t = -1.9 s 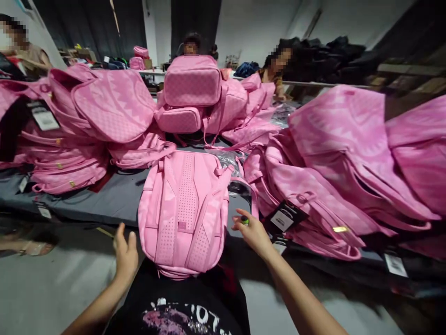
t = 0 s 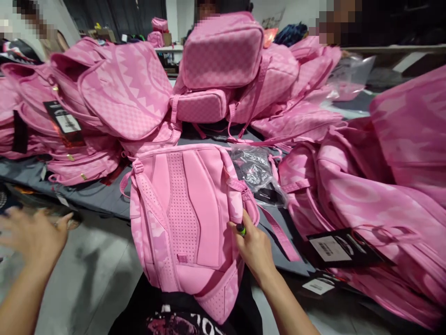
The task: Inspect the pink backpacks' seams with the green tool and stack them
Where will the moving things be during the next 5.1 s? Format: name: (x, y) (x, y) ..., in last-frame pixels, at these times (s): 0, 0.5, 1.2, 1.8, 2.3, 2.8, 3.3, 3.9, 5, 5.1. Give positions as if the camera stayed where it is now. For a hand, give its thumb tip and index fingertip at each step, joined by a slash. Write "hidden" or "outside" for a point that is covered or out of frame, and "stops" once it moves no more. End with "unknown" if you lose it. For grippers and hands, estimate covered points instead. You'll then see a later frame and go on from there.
pink backpack with padded back: (188, 223) (201, 239) (206, 226) (206, 221) (202, 227) (195, 228) (192, 220) (197, 226) (190, 218) (188, 215)
green pen-shaped tool: (240, 230) (263, 229) (266, 238) (266, 238) (260, 233) (247, 231) (242, 225) (244, 229) (289, 264) (297, 261)
right hand: (233, 224)/(237, 209) (253, 225)/(255, 211) (255, 231)/(254, 215) (255, 231)/(253, 214) (251, 225)/(250, 207) (239, 223)/(239, 206) (235, 219)/(237, 203) (236, 220)/(238, 203) (290, 261)/(275, 223) (319, 273)/(271, 224)

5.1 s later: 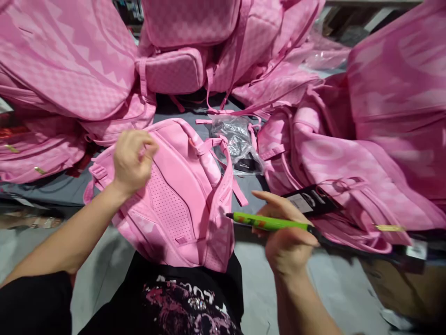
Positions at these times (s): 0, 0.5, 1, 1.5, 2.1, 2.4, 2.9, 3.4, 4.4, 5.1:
pink backpack with padded back: (167, 195) (164, 184) (163, 180) (160, 172) (188, 185) (178, 201) (202, 237) (194, 228) (194, 226) (206, 225)
green pen-shaped tool: (272, 223) (236, 187) (225, 185) (213, 177) (251, 230) (276, 277) (264, 243) (213, 231) (200, 214) (189, 226)
left hand: (157, 147)/(157, 149) (194, 186)/(190, 176) (199, 181)/(192, 180) (195, 180)/(191, 179) (198, 184)/(185, 173) (192, 228)/(178, 221) (193, 221)/(199, 216) (187, 211)/(196, 203) (181, 198)/(192, 166) (178, 189)/(189, 171)
right hand: (292, 233)/(249, 191) (221, 179)/(222, 183) (208, 178)/(211, 180) (203, 172)/(205, 178) (236, 213)/(237, 201) (244, 251)/(254, 244) (238, 231)/(238, 212) (203, 224)/(195, 210) (194, 216)/(191, 206) (177, 233)/(173, 220)

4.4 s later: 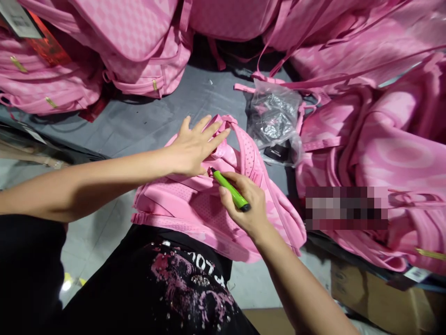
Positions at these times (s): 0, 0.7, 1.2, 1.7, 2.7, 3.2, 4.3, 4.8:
pink backpack with padded back: (216, 200) (230, 202) (237, 200) (234, 198) (228, 185) (220, 197) (224, 193) (225, 192)
green pen-shaped tool: (230, 190) (214, 199) (228, 218) (227, 213) (223, 197) (217, 217) (234, 182) (232, 184)
left hand: (205, 169)/(229, 135) (205, 158)/(222, 140) unknown
right hand: (221, 190)/(220, 180) (200, 203)/(197, 189) (215, 222)/(223, 193) (212, 219)/(220, 191) (212, 204)/(220, 180) (205, 221)/(207, 197) (223, 181)/(217, 175) (222, 181)/(216, 174)

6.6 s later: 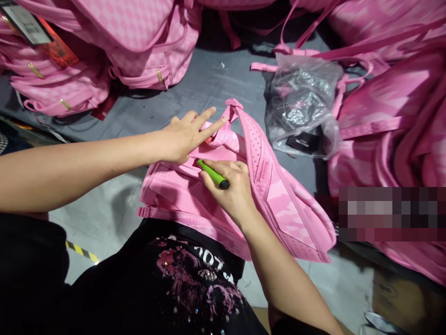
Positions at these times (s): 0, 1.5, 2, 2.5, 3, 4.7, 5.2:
pink backpack with padded back: (233, 191) (226, 186) (226, 196) (217, 190) (210, 195) (219, 200) (195, 197)
green pen-shaped tool: (213, 174) (194, 166) (314, 141) (362, 133) (327, 137) (331, 138) (248, 163)
small black card tag: hidden hidden (298, 139) (330, 129) (308, 136) (308, 138) (211, 148)
left hand: (191, 157)/(227, 119) (187, 144)/(220, 120) (187, 143)/(222, 122) (186, 143)/(219, 122) (182, 142)/(218, 124) (179, 160)/(190, 161) (169, 166)/(145, 128)
right hand: (202, 172)/(200, 162) (185, 166)/(183, 161) (305, 146)/(301, 144) (343, 132)/(339, 135) (331, 131)/(321, 135) (313, 122)/(310, 132) (233, 160)/(210, 156)

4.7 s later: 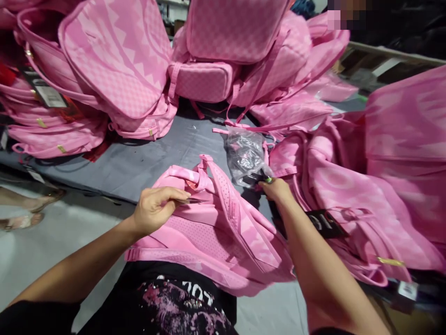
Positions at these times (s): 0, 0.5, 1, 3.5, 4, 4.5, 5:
pink backpack with padded back: (209, 228) (195, 228) (188, 225) hidden hidden (277, 258) (277, 258)
green pen-shaped tool: (266, 181) (224, 200) (186, 206) hidden (286, 302) (278, 297) (279, 301)
small black card tag: (255, 181) (198, 189) hidden hidden hidden hidden hidden
left hand: (177, 199)/(187, 199) (167, 204)/(151, 175) (164, 208)/(154, 184) unknown
right hand: (255, 171)/(255, 177) (214, 198)/(198, 195) (189, 202)/(189, 205) (289, 261)/(294, 254) (291, 303)/(281, 294) (280, 296)/(274, 280) (281, 301)/(277, 288)

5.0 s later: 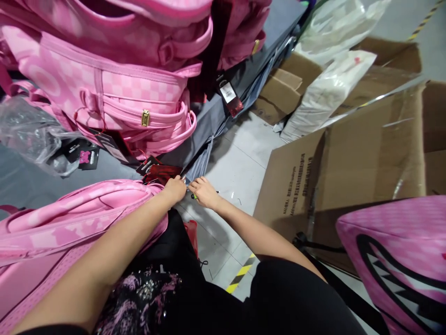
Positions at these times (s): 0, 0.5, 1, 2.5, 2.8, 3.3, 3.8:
pink backpack with padded back: (73, 247) (73, 247) (73, 247) outside (1, 318) outside outside
green pen-shaped tool: (194, 195) (190, 183) (189, 177) (32, 324) outside outside outside
black thread snips: hidden hidden (184, 177) (12, 324) outside outside outside
left hand: (187, 194)/(185, 187) (187, 186)/(182, 180) (190, 166)/(189, 164) outside outside outside outside
right hand: (194, 195)/(189, 190) (188, 186)/(184, 180) (179, 172)/(181, 172) (18, 333)/(17, 312) outside outside outside

